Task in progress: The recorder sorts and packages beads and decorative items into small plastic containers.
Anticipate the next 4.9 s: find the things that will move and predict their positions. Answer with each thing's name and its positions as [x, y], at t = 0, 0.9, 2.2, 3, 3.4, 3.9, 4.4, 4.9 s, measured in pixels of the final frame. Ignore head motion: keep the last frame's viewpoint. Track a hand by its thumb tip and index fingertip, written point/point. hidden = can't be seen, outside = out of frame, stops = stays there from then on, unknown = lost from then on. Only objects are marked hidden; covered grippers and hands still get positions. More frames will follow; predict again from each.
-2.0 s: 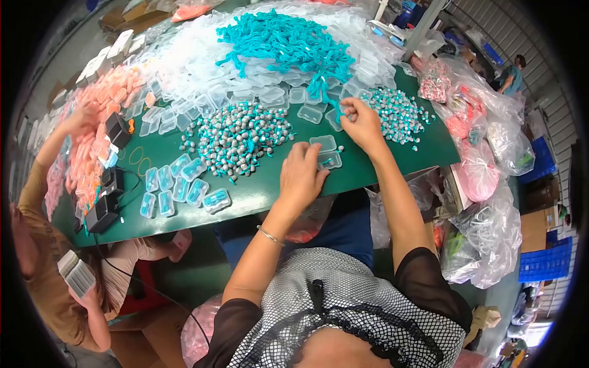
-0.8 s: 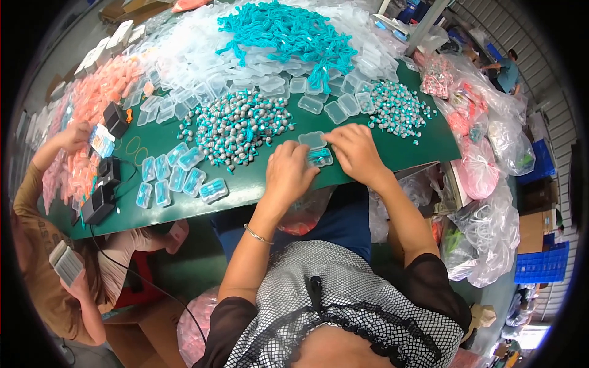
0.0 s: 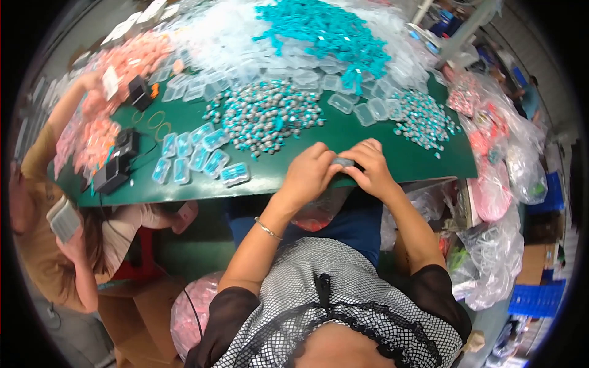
clear hinged plastic case: [342, 163] [166, 145] stops
clear hinged plastic case: [371, 111] [367, 110] [341, 158] stops
bundled teal cord: hidden hidden hidden hidden hidden hidden [350, 80] [362, 120]
small gray and teal beads: hidden hidden [367, 143] [346, 165] stops
left hand: [339, 167]/[335, 158] [174, 148]/[164, 141] [306, 154]/[307, 147] [337, 166]/[334, 160] [338, 178]/[335, 167] [338, 179]/[335, 168] [338, 177]/[336, 158] [338, 175]/[335, 153]
right hand: [344, 170]/[343, 157] [365, 123]/[370, 109] [368, 144]/[369, 138] [349, 169]/[351, 162] [352, 167]/[350, 163] [358, 136]/[355, 133] [353, 87]/[358, 84] [370, 124]/[370, 119]

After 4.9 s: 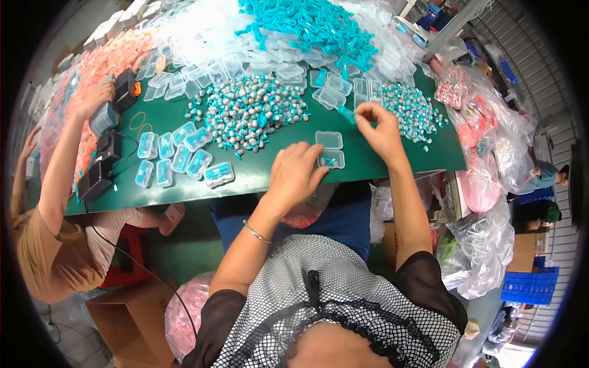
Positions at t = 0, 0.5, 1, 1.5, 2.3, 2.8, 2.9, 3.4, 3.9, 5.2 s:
clear hinged plastic case: [329, 150] [326, 149] [328, 150] [329, 158] [224, 154] [168, 154] stops
clear hinged plastic case: [328, 98] [328, 98] [328, 98] [328, 98] [328, 114] [322, 138] [327, 141] [329, 140] [339, 144] [340, 141]
bundled teal cord: [347, 113] [325, 155] [329, 156] [329, 162] hidden hidden hidden hidden hidden hidden
left hand: [324, 170]/[321, 148] [323, 169]/[319, 147] [324, 171]/[320, 150] [324, 168]/[320, 143] [225, 158]/[213, 148] [183, 158]/[173, 150] [216, 159]/[209, 148] [302, 142]/[306, 131] [301, 121]/[302, 120] [327, 155]/[324, 149]
right hand: [356, 117]/[356, 113] [337, 160]/[336, 155] [342, 141]/[338, 130] [339, 164]/[341, 152] [335, 130]/[337, 122] [318, 155]/[324, 146] [332, 142]/[331, 131] [328, 160]/[328, 144] [338, 156]/[341, 152] [336, 155]/[340, 155]

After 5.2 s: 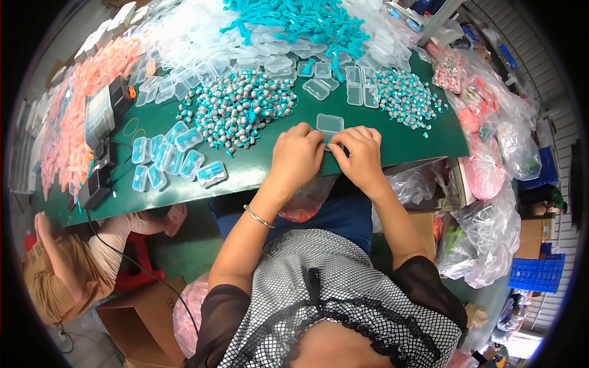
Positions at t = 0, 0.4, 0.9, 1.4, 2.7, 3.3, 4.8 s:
clear hinged plastic case: [329, 132] [328, 133] [323, 137] [319, 137] [223, 140] [138, 149] [134, 150]
clear hinged plastic case: [354, 86] [354, 86] [354, 86] [354, 86] [354, 86] [353, 87] [336, 128]
bundled teal cord: hidden hidden [340, 74] [319, 145] hidden hidden hidden
left hand: [322, 146]/[319, 140] [322, 152]/[320, 129] [320, 158]/[316, 136] [319, 159]/[313, 137] [226, 151]/[211, 141] [152, 153]/[142, 149] [299, 132]/[297, 125]
right hand: [332, 145]/[336, 145] [350, 97]/[352, 92] [347, 84]/[349, 83] [336, 144]/[331, 139] [322, 152]/[317, 130] [352, 107]/[359, 90] [378, 100]/[376, 95]

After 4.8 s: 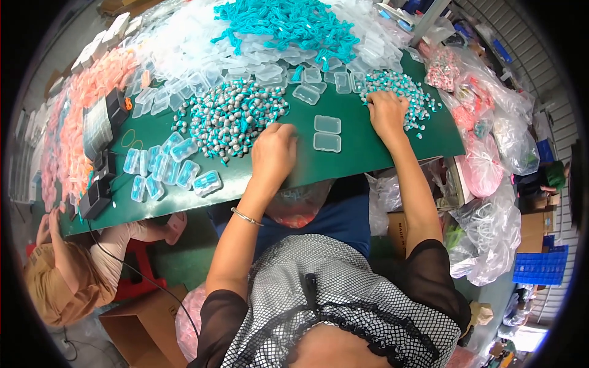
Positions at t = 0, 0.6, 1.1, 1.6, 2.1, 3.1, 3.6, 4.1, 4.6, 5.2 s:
clear hinged plastic case: [328, 133] [322, 131] [323, 137] [316, 141] [313, 141] [315, 141] [316, 142] [318, 149] [321, 154] [157, 159]
clear hinged plastic case: [306, 94] [306, 94] [306, 94] [306, 94] [306, 94] [306, 94] [306, 94] [306, 94] [306, 94] [317, 117]
bundled teal cord: [297, 74] [297, 74] [297, 74] [308, 95] [310, 143] [312, 148] [317, 150] [316, 153] hidden hidden
left hand: [291, 139]/[289, 132] [319, 146]/[319, 140] [321, 158]/[318, 137] [312, 162]/[309, 142] [312, 162]/[306, 142] [312, 162]/[305, 143] [312, 164]/[308, 146] [313, 164]/[305, 134] [316, 160]/[311, 149] [165, 164]/[151, 160]
right hand: [370, 103]/[368, 99] [330, 144]/[331, 141] [308, 76]/[300, 72] [316, 90]/[313, 88] [324, 138]/[320, 134] [327, 148]/[325, 143] [324, 135]/[322, 123] [330, 140]/[332, 136] [326, 162]/[325, 148] [333, 120]/[332, 115]

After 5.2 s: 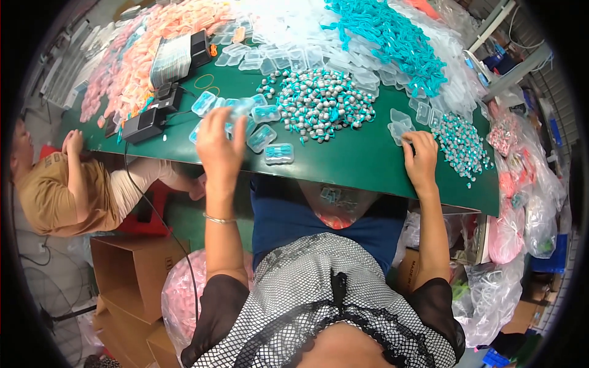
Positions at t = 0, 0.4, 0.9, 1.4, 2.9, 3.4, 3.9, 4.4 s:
clear hinged plastic case: [237, 109] [222, 110] stops
clear hinged plastic case: [399, 134] [384, 152] [382, 155] [382, 155] [384, 158] [380, 156] [378, 157] [381, 163]
bundled teal cord: hidden hidden hidden hidden [412, 86] [378, 162] stops
small gray and teal beads: hidden hidden hidden [430, 134] [378, 169] [378, 170] hidden hidden
left hand: [241, 118]/[229, 108] [223, 112]/[214, 101] [351, 126]/[352, 121] [351, 148]/[352, 144] [374, 176]/[377, 153] [371, 175]/[373, 152] [370, 178]/[371, 154] [374, 170]/[374, 154]
right hand: [405, 142]/[406, 137] [386, 171]/[384, 166] [404, 170]/[405, 166] [429, 137]/[431, 131] [410, 93]/[417, 83] [390, 170]/[391, 161] [391, 149]/[390, 138] [384, 176]/[387, 163]

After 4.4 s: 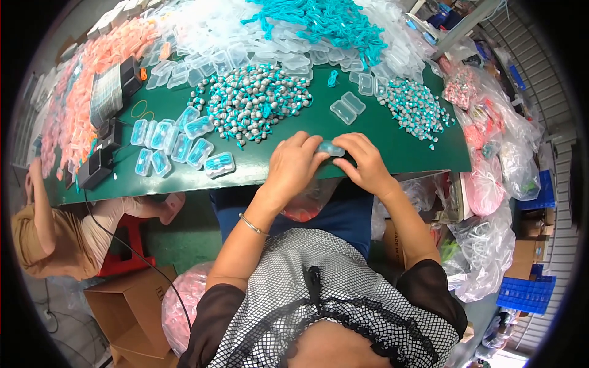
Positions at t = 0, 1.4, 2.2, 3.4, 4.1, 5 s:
clear hinged plastic case: [330, 148] [144, 127] [141, 132] stops
clear hinged plastic case: [348, 108] [342, 126] [335, 142] stops
small gray and teal beads: hidden hidden hidden hidden [366, 139] [334, 151]
left hand: [325, 157]/[321, 140] [159, 128]/[148, 122] [303, 104]/[302, 103] [305, 140]/[306, 134] [308, 139]/[309, 135] [326, 157]/[330, 133]
right hand: [337, 160]/[337, 146] [343, 128]/[345, 103] [368, 121]/[366, 117] [373, 116]/[377, 114] [368, 141]/[368, 133] [348, 89]/[343, 85]

